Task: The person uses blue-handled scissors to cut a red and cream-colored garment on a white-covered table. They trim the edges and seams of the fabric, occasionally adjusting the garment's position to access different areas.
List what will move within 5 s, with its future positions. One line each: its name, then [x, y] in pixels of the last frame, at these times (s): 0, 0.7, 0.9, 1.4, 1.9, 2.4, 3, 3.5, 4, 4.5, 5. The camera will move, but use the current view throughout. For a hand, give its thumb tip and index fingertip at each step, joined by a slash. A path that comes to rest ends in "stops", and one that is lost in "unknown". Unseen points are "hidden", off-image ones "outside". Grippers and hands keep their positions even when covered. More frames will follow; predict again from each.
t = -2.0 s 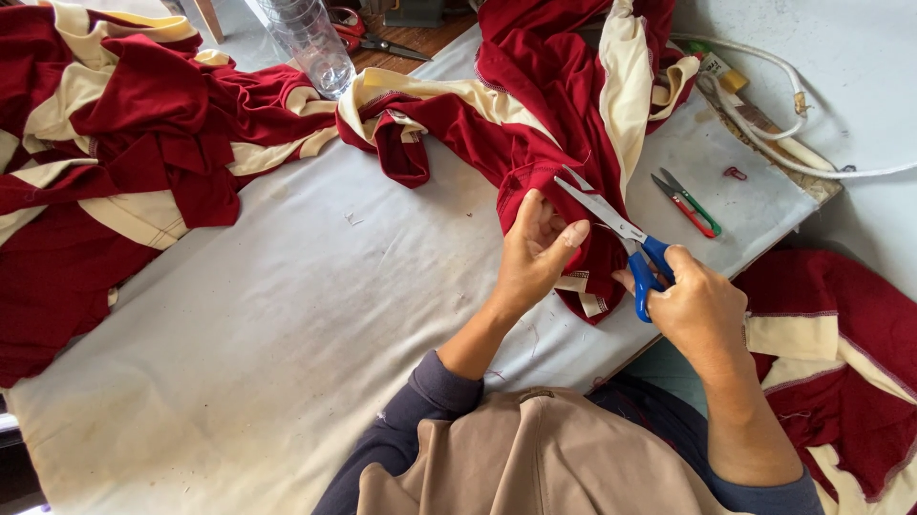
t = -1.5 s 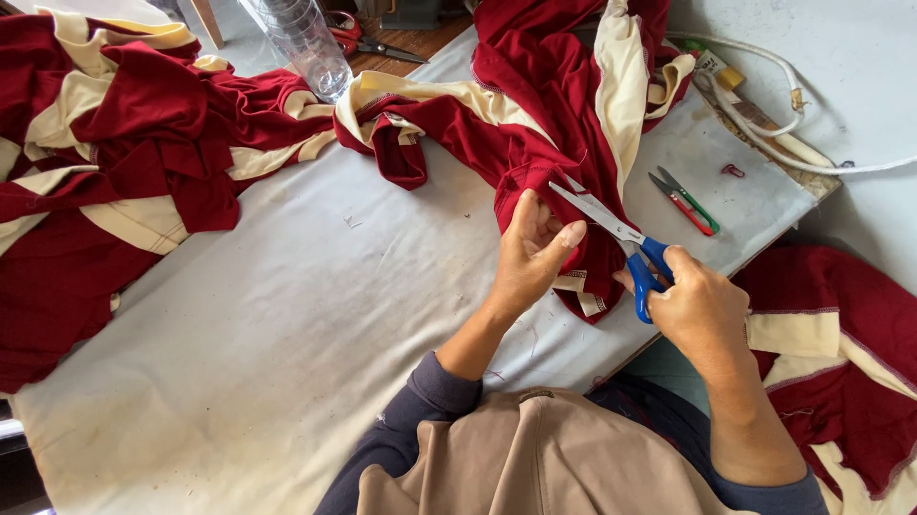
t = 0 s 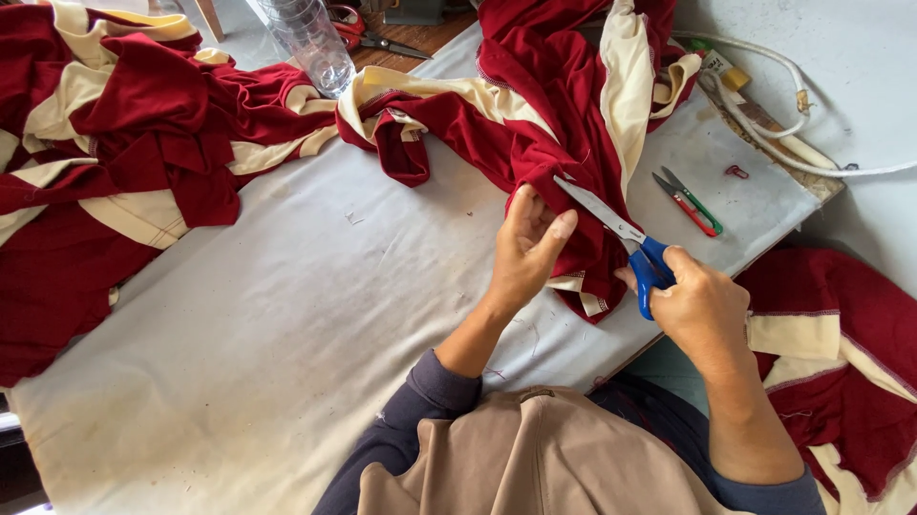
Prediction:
blue-handled scissors: [633, 237] [633, 237] [632, 230] [632, 231] [632, 235] [637, 238] [634, 231] [633, 229] [659, 163] [786, 244] [593, 230]
red and cream garment: [556, 129] [557, 129] [557, 128] [557, 129] [554, 130] [555, 130] [556, 130] [553, 130] [554, 136] [532, 159] [507, 170]
left hand: [572, 216]/[556, 178] [590, 231]/[569, 211] [595, 236]/[572, 221] [603, 247]/[579, 210] [570, 218]/[555, 176] [580, 227]/[561, 186] [591, 237]/[565, 177] [593, 243]/[571, 219] [567, 233]/[558, 187] [494, 196]/[456, 146] [465, 201]/[420, 136]
right hand: [639, 277]/[663, 272] [622, 281]/[673, 282] [623, 273]/[676, 271] [621, 275]/[674, 273] [623, 271]/[675, 275] [642, 264]/[681, 287] [632, 264]/[682, 271] [672, 267]/[678, 273] [614, 226]/[628, 217] [683, 274]/[691, 274] [557, 281]/[571, 247]

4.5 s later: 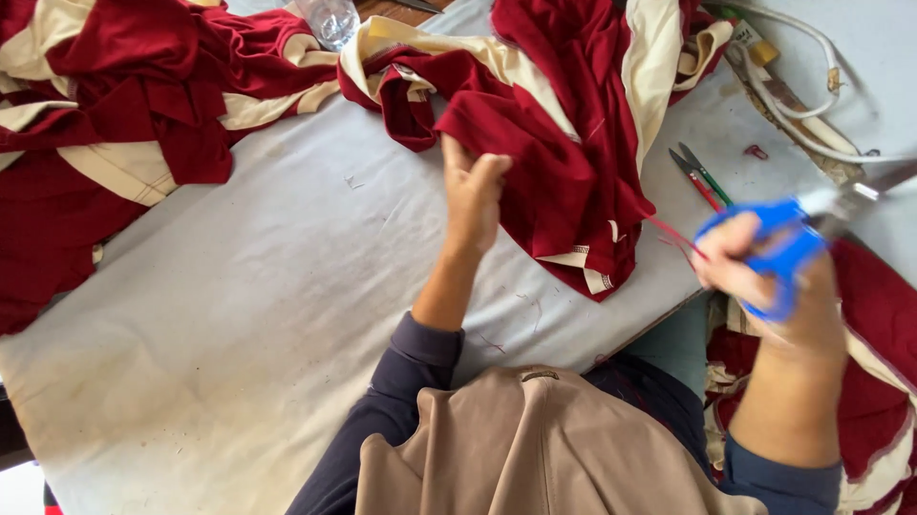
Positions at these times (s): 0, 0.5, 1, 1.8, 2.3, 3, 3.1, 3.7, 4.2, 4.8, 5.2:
blue-handled scissors: [817, 222] [610, 201] [752, 233] outside [765, 281] [789, 132] [673, 102] [860, 90] [726, 225] [813, 233] [803, 220]
red and cream garment: [552, 122] [530, 129] [533, 114] [712, 142] [654, 118] [559, 154] [548, 152] [598, 127] [607, 138] [618, 158] [613, 152]
left hand: [508, 160]/[470, 104] [482, 160]/[436, 86] [571, 194]/[524, 116] [584, 44]/[593, 23] outside [438, 155]/[430, 139] [438, 155]/[426, 142] [460, 125]/[455, 113] [516, 178]/[520, 147] [519, 183]/[513, 181] [505, 156]/[507, 155]
right hand: [702, 250]/[711, 250] [568, 253]/[585, 218] [637, 283]/[657, 258] outside [739, 273]/[737, 280] [749, 165]/[783, 171] [637, 122]/[681, 126] [803, 93]/[824, 84] [695, 260]/[714, 245] [737, 253]/[749, 254] [729, 244]/[743, 247]

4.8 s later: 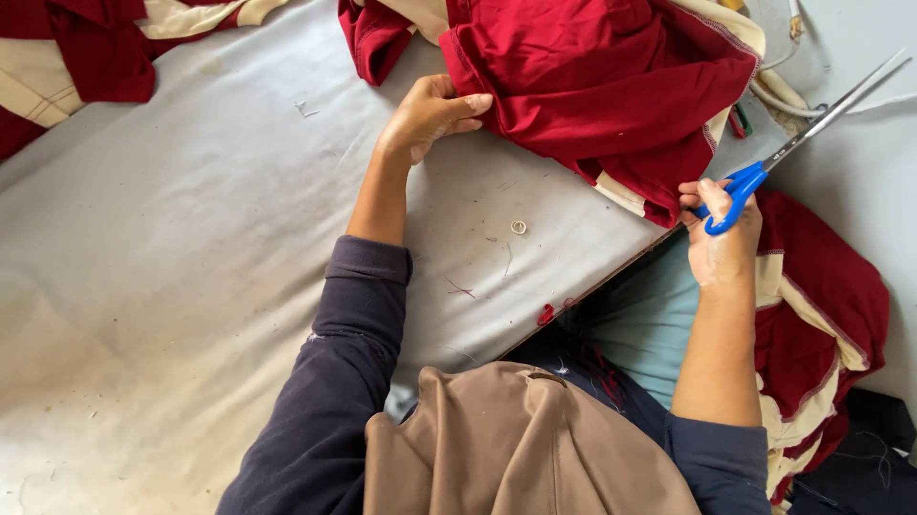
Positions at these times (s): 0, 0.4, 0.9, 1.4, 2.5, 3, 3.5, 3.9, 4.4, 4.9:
blue-handled scissors: [774, 160] [765, 149] [761, 152] [678, 214] [705, 192] [701, 167] [693, 168] [629, 192] [705, 274] [682, 59]
red and cream garment: [595, 79] [590, 71] [591, 49] [593, 55] [599, 58] [591, 65] [589, 69] [591, 67] [609, 88] [585, 29]
left hand: [491, 102]/[484, 100] [478, 64]/[479, 69] [480, 47]/[486, 50] [457, 31]/[463, 28] [466, 41]/[468, 36] [465, 43]/[471, 63] [472, 44]/[478, 57] [457, 30]/[462, 60] outside/[498, 10] outside
right hand: [702, 184]/[712, 187] [694, 177]/[706, 181] [678, 197]/[699, 190] [627, 224]/[667, 209] [651, 217]/[669, 211] [658, 208]/[664, 201] [653, 208]/[662, 200] [629, 232]/[652, 204] [645, 307]/[655, 292] [659, 111]/[632, 122]

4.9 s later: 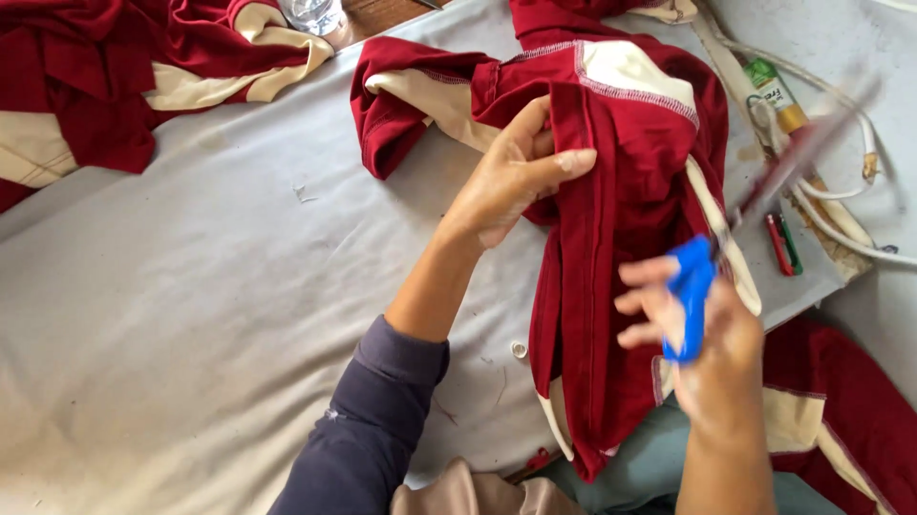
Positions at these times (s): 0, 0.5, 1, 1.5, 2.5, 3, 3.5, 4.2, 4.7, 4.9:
blue-handled scissors: [724, 236] [772, 139] [644, 359] [654, 330] [666, 346] [641, 329] [647, 335] [633, 312] [634, 302] [626, 298]
red and cream garment: [609, 186] [622, 181] [641, 185] [640, 189] [655, 211] [648, 193] [635, 197] [623, 187] stops
left hand: [590, 151]/[589, 109] [585, 133]/[592, 128] [593, 204]/[602, 194] [607, 233]/[629, 219] [631, 278]/[642, 248] [588, 294]/[616, 237] [588, 286]/[615, 240] [569, 264]/[585, 204] [570, 255]/[578, 197] [566, 249]/[569, 190]
right hand: [688, 297]/[657, 284] [711, 171]/[716, 180] [613, 416]/[632, 383] [617, 379]/[672, 389] [639, 386]/[688, 421] [608, 376]/[669, 387] [617, 377]/[666, 397] [603, 359]/[655, 377] [608, 343]/[655, 370] [596, 346]/[647, 362]

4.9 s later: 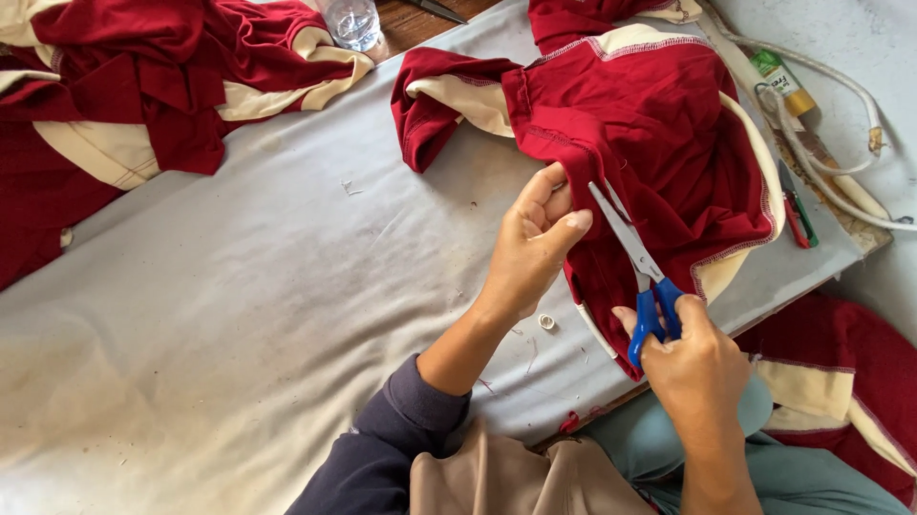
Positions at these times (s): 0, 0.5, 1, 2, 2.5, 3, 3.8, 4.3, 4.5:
blue-handled scissors: [646, 269] [651, 273] [652, 264] [647, 263] [656, 273] [656, 274] [675, 283] [671, 271] [670, 277]
left hand: [587, 213]/[588, 164] [592, 227]/[598, 164] [604, 233]/[592, 157] [597, 211]/[587, 158] [596, 209]/[592, 175] [597, 211]/[591, 184] [621, 241]/[613, 189] [622, 246]/[619, 187] [616, 229]/[619, 194]
right hand: [620, 315]/[669, 328] [626, 314]/[673, 332] [623, 311]/[672, 316] [616, 311]/[670, 316] [629, 315]/[679, 350] [621, 325]/[674, 331] [652, 327]/[699, 358] [646, 319]/[696, 337] [648, 321]/[697, 343]

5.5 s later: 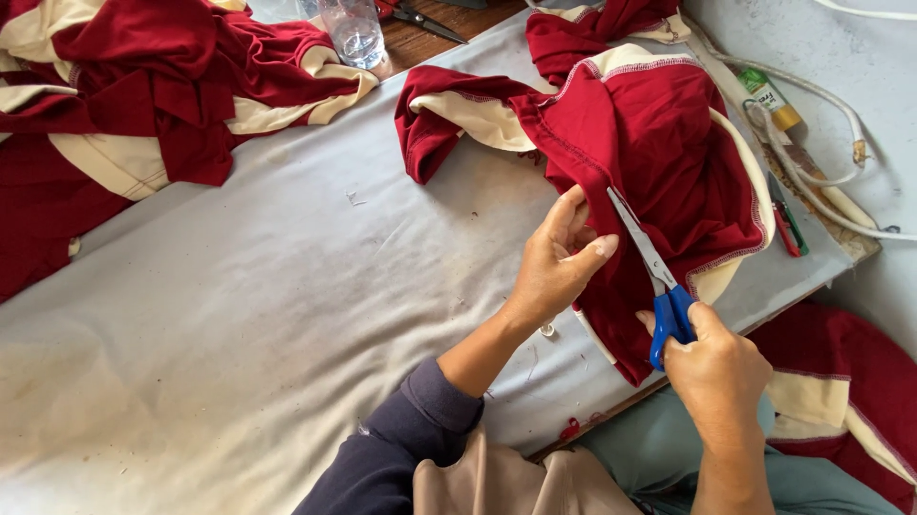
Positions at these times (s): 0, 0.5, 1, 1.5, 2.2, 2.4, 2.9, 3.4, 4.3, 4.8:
blue-handled scissors: [661, 276] [665, 269] [664, 265] [661, 261] [662, 254] [668, 258] [678, 176] [803, 277] [676, 286] [649, 282]
left hand: [612, 239]/[605, 184] [614, 245]/[602, 182] [617, 253]/[587, 184] [609, 232]/[604, 187] [613, 243]/[605, 184] [612, 244]/[597, 186] [576, 235]/[570, 172] [589, 258]/[584, 242] outside/[721, 496] [667, 385]/[725, 366]
right hand: [640, 319]/[693, 348] [642, 314]/[693, 328] [640, 311]/[691, 325] [637, 315]/[694, 321] [639, 302]/[697, 312] [654, 298]/[702, 322] [617, 229]/[645, 217] [707, 308]/[728, 306] [635, 332]/[619, 335] [613, 330]/[611, 328]

